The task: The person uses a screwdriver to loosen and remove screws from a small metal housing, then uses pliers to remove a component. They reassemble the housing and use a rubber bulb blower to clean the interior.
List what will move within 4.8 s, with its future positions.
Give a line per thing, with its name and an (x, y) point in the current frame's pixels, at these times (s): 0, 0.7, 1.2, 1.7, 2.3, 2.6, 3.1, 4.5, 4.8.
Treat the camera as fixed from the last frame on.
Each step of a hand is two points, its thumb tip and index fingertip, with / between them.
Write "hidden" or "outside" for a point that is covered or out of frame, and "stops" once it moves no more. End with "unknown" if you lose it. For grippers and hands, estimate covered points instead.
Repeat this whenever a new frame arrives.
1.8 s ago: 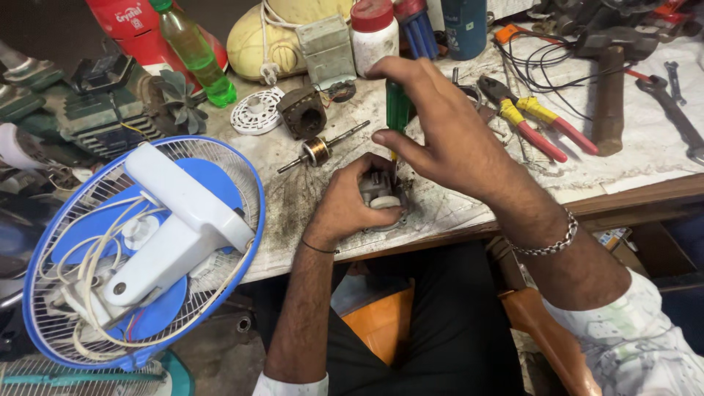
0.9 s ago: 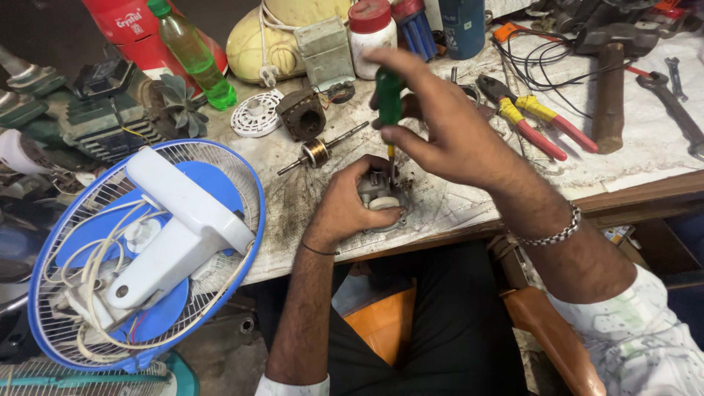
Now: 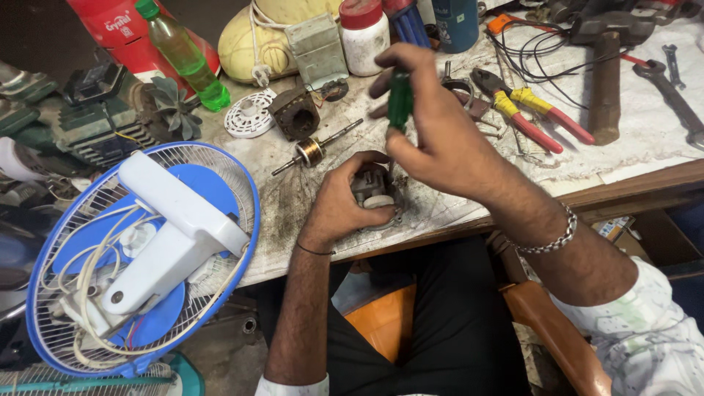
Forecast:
green-handled screwdriver: (399, 112) (404, 161) (393, 166) (394, 171) (394, 173) (393, 172) (391, 175) (463, 76) (394, 121)
small metal motor housing with white gear: (374, 190) (373, 189) (365, 191) (364, 194) (364, 194) (364, 195) (362, 199) (355, 192) (356, 190)
left hand: (393, 211)/(386, 163) (390, 210)/(374, 140) (383, 211)/(368, 142) (383, 213)/(368, 144) (382, 213)/(368, 146) (382, 215)/(368, 146) (379, 215)/(350, 148) (369, 207)/(355, 164) (369, 205)/(357, 161)
right hand: (387, 123)/(384, 47) (396, 185)/(400, 173) (384, 190)/(386, 178) (387, 191)/(388, 180) (384, 198)/(386, 180) (386, 194)/(388, 180) (383, 196)/(386, 186) (457, 83)/(471, 14) (383, 129)/(399, 69)

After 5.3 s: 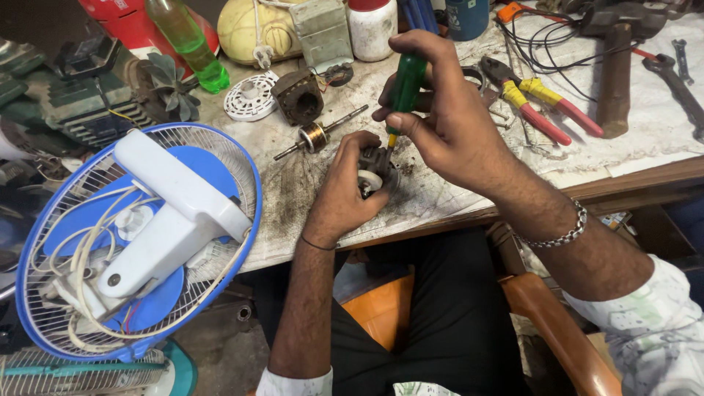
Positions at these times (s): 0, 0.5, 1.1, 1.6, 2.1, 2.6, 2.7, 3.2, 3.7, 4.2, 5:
green-handled screwdriver: (403, 101) (398, 94) (397, 87) (393, 92) (394, 89) (388, 106) (374, 110) (379, 122) (369, 119) (379, 128) (371, 128)
left hand: (388, 187)/(375, 141) (390, 184)/(376, 139) (391, 184)/(376, 138) (394, 180)/(375, 136) (392, 182)/(376, 134) (393, 186)/(378, 124) (386, 187)/(374, 122) (378, 191)/(375, 143) (373, 190)/(374, 152) (376, 191)/(380, 155) (369, 187)/(375, 154)
right hand: (389, 116)/(396, 45) (396, 106)/(392, 26) (393, 98)/(389, 17) (389, 109)/(384, 27) (384, 109)/(383, 25) (385, 61)/(365, 78) (362, 74)/(355, 107) (387, 68)/(366, 90) (371, 65)/(354, 94) (383, 65)/(367, 92) (379, 70)/(364, 94)

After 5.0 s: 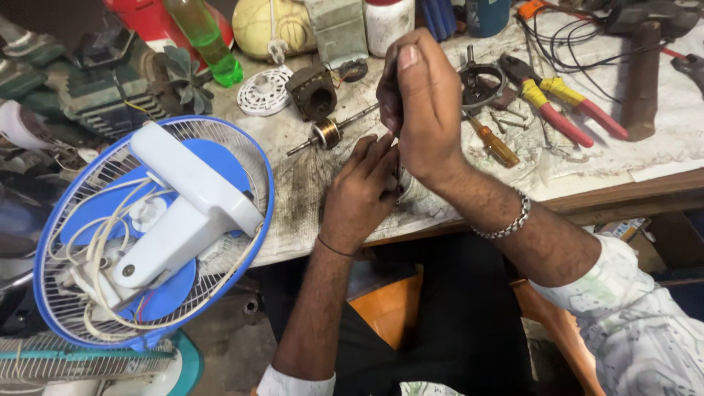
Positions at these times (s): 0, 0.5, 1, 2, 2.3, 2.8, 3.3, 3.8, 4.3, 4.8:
green-handled screwdriver: (398, 119) (387, 102) (389, 112) (386, 116) (383, 108) (384, 90) (396, 83) (392, 82) (390, 83) (374, 77)
small metal motor housing with white gear: (397, 179) (391, 173) (393, 177) (394, 174) (394, 170) (391, 157) (392, 157) (392, 155) (391, 153) (386, 147)
left hand: (389, 182)/(397, 148) (386, 179)/(391, 142) (386, 183)/(393, 148) (385, 180)/(392, 148) (389, 174)/(394, 142) (384, 162)/(389, 132) (384, 160)/(389, 131) (389, 159)/(394, 129) (390, 154)/(392, 127) (385, 148)/(387, 125)
right hand: (412, 55)/(392, 82) (396, 43)/(378, 85) (399, 46)/(385, 84) (401, 65)/(378, 77) (385, 52)/(373, 95) (400, 36)/(385, 67) (423, 25)/(399, 69) (411, 22)/(392, 63) (408, 25)/(390, 63) (392, 16)/(378, 64)

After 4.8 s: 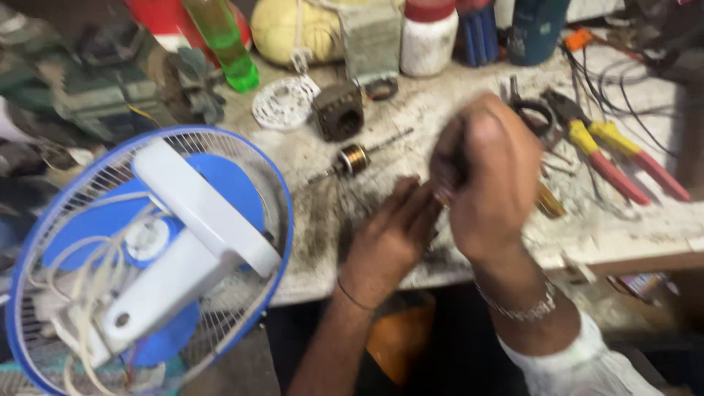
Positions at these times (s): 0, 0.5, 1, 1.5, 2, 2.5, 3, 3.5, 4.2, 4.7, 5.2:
green-handled screwdriver: (454, 172) (455, 128) (448, 147) (577, 178) (593, 189) (607, 194) (605, 189) (621, 197) (695, 195) (596, 185) (540, 151)
small metal motor housing with white gear: (431, 222) (426, 215) (422, 208) (421, 212) (437, 222) (447, 222) (448, 222) (456, 236) (463, 239) (449, 222) (440, 225)
left hand: (429, 222)/(436, 198) (414, 197)/(422, 178) (414, 206)/(419, 187) (419, 214)/(432, 175) (428, 236)/(443, 180) (445, 234)/(434, 194) (443, 233)/(438, 194) (463, 252)/(466, 202) (458, 276)/(473, 202) (474, 255)/(455, 192) (457, 251)/(462, 214)
right hand: (502, 107)/(458, 151) (484, 80)/(448, 129) (490, 88)/(451, 127) (667, 150)/(594, 173) (571, 201)/(632, 137) (581, 204)/(645, 141) (582, 201)/(644, 140) (597, 209)/(663, 141) (664, 208)/outside (568, 183)/(685, 134) (528, 160)/(576, 102)

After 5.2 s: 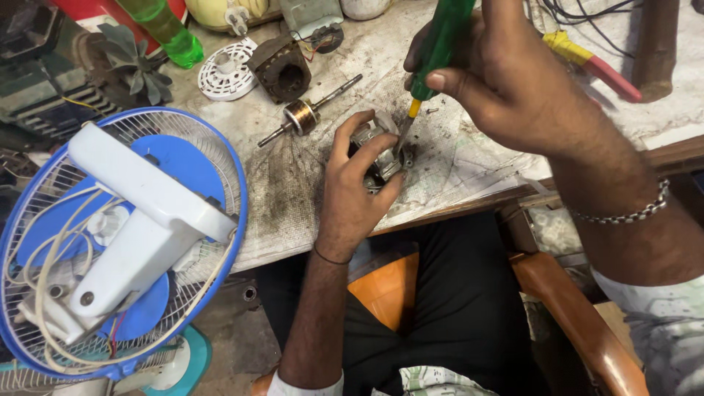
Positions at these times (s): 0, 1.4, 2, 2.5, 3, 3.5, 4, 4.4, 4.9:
green-handled screwdriver: (435, 55) (420, 88) (404, 75) (413, 83) (394, 91) (384, 65) (384, 84) (399, 71) (421, 73)
left hand: (399, 179)/(394, 141) (400, 170)/(391, 137) (397, 167)/(378, 116) (396, 167)/(387, 118) (399, 174)/(387, 122) (402, 169)/(385, 127) (401, 179)/(379, 119) (400, 183)/(353, 101) (399, 182)/(355, 108)
right hand: (432, 69)/outside (434, 30)/(398, 44) outside/(402, 54) outside/(410, 57) (416, 15)/(399, 72) (376, 18)/(385, 79) (380, 18)/(364, 8) (379, 99)/(380, 4) (394, 107)/(408, 3)

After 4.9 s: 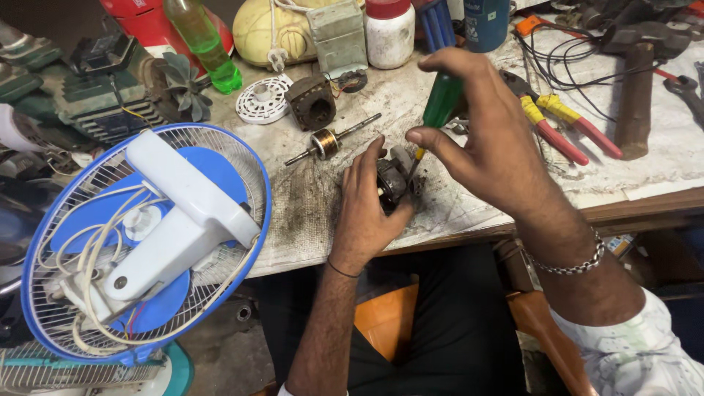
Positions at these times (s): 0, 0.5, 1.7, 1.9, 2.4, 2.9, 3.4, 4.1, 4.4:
green-handled screwdriver: (437, 112) (434, 121) (430, 118) (428, 119) (429, 116) (421, 123) (417, 122) (433, 112) (437, 157)
left hand: (409, 203)/(377, 137) (404, 199)/(372, 142) (405, 197)/(380, 153) stops
right hand: (413, 137)/(431, 62) (414, 137)/(431, 67) (409, 140)/(426, 66) (412, 135)/(430, 62) (406, 130)/(421, 56) (405, 134)/(409, 60) (405, 140)/(409, 70) (435, 126)/(469, 32) (425, 168)/(426, 157)

